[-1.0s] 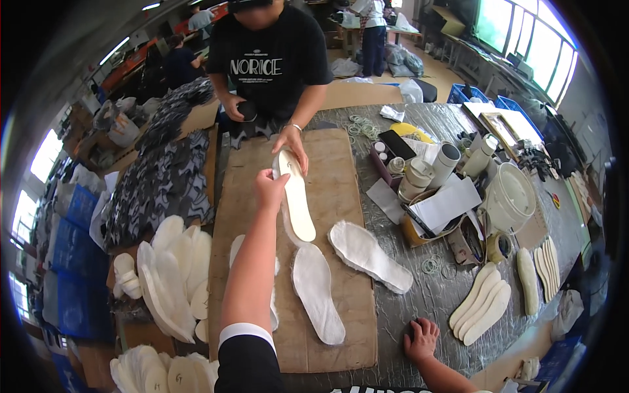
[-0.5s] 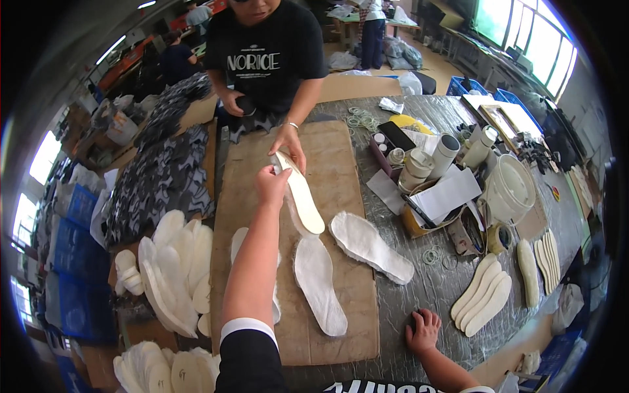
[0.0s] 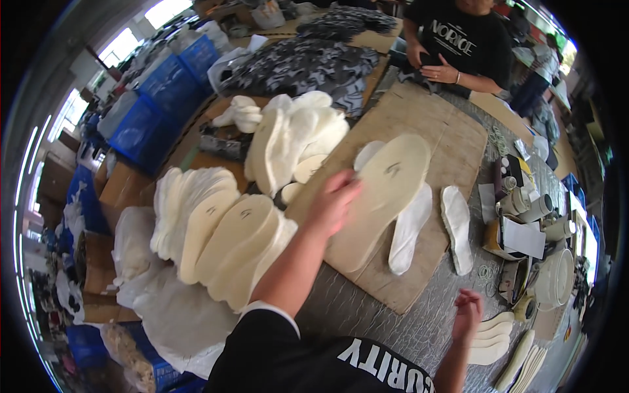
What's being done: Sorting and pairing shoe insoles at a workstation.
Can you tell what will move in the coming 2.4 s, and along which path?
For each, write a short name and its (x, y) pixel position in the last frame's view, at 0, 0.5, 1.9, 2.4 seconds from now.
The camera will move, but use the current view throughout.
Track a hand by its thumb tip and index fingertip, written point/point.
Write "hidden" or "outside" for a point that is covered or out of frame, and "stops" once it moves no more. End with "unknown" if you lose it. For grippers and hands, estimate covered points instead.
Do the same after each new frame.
cream flat insole: (379, 199) (215, 225) hidden hidden
white fluffy insole: (410, 228) (410, 228) (387, 329) (415, 350)
left hand: (357, 182)/(356, 176) (227, 240)/(224, 234) (336, 323)/(335, 323) (403, 325)/(405, 322)

